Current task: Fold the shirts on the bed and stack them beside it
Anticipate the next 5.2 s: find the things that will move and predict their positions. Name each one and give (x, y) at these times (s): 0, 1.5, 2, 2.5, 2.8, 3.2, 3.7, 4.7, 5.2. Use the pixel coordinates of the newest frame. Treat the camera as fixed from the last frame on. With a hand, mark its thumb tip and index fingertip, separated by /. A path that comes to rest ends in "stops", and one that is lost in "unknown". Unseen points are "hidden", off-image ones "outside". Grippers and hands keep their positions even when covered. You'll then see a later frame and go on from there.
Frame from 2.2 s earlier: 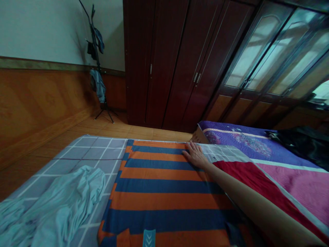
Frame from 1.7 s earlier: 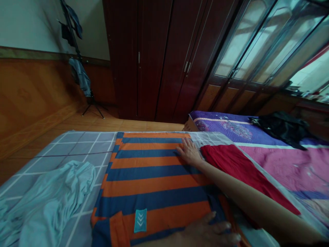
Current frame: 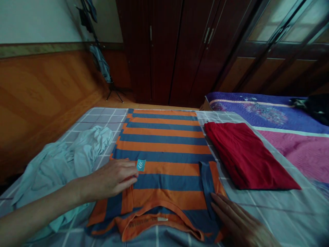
orange and blue striped T-shirt: (162, 168) (164, 171) (162, 158) (161, 149) stops
right hand: (232, 223)/(210, 205) (242, 213)/(230, 202) unknown

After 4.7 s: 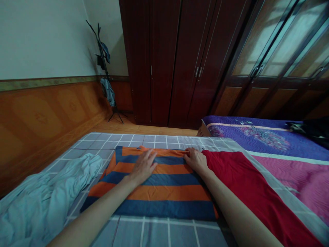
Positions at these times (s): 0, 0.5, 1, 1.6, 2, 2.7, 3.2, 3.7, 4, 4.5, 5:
left hand: (156, 164)/(158, 156) (157, 184)/(158, 168) (134, 181)/(136, 166) (139, 205)/(143, 176) (141, 210)/(146, 181) unknown
right hand: (187, 154)/(186, 152) (178, 158)/(179, 150) (160, 175)/(160, 161) (156, 224)/(156, 192) (184, 186)/(188, 171) (166, 169)/(169, 159) (164, 163)/(166, 154) (142, 193)/(143, 174) (141, 198)/(140, 175) (138, 200)/(140, 178) (165, 167)/(171, 156)

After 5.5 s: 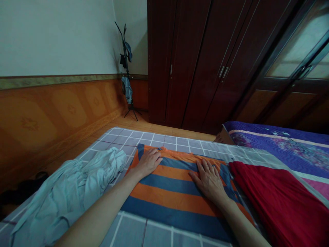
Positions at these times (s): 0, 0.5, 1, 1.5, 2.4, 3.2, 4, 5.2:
left hand: (161, 159)/(161, 160) (162, 163)/(161, 153) (162, 161)/(158, 150) (164, 170)/(164, 156) (164, 169)/(163, 155) (164, 168)/(162, 154) (148, 180)/(148, 163) (166, 173)/(165, 158)
right hand: (192, 172)/(198, 162) (187, 177)/(196, 163) stops

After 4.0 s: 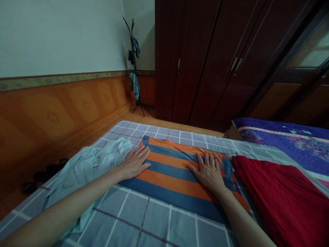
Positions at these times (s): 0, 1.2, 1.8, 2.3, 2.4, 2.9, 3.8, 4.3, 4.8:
orange and blue striped T-shirt: (182, 173) (182, 173) (182, 173) (182, 173) (182, 173) (182, 173) (182, 173) (182, 173) (166, 172)
left hand: (151, 166)/(152, 152) (168, 162)/(168, 149) (166, 159)/(166, 148) (165, 160)/(165, 148) (165, 160)/(164, 148) (164, 160)/(165, 149) (164, 160)/(164, 149) (152, 145)/(151, 139) (142, 136)/(142, 133)
right hand: (190, 166)/(199, 155) (188, 166)/(196, 154) (177, 160)/(182, 150) (187, 156)/(197, 147) (182, 158)/(192, 148) (196, 163)/(205, 154) (209, 195)/(217, 180) (228, 192)/(234, 187) (225, 180)/(229, 186)

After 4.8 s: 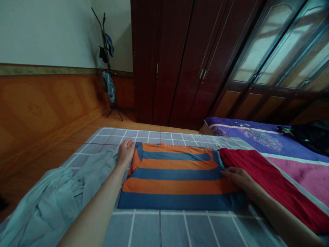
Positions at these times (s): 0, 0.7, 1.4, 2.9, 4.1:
orange and blue striped T-shirt: (179, 177) (174, 178) (152, 169) (154, 173) (158, 174)
right hand: (221, 172)/(223, 176) (217, 169)/(211, 166) (133, 179)/(131, 167) (148, 203)/(142, 205) (171, 181)/(166, 177)

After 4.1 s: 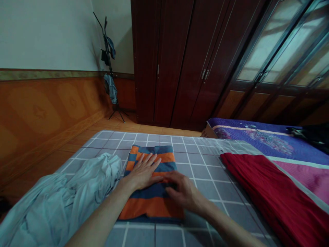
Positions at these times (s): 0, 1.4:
left hand: (164, 180)/(161, 160) (166, 188)/(161, 160)
right hand: (168, 192)/(163, 187) (173, 175)/(166, 174)

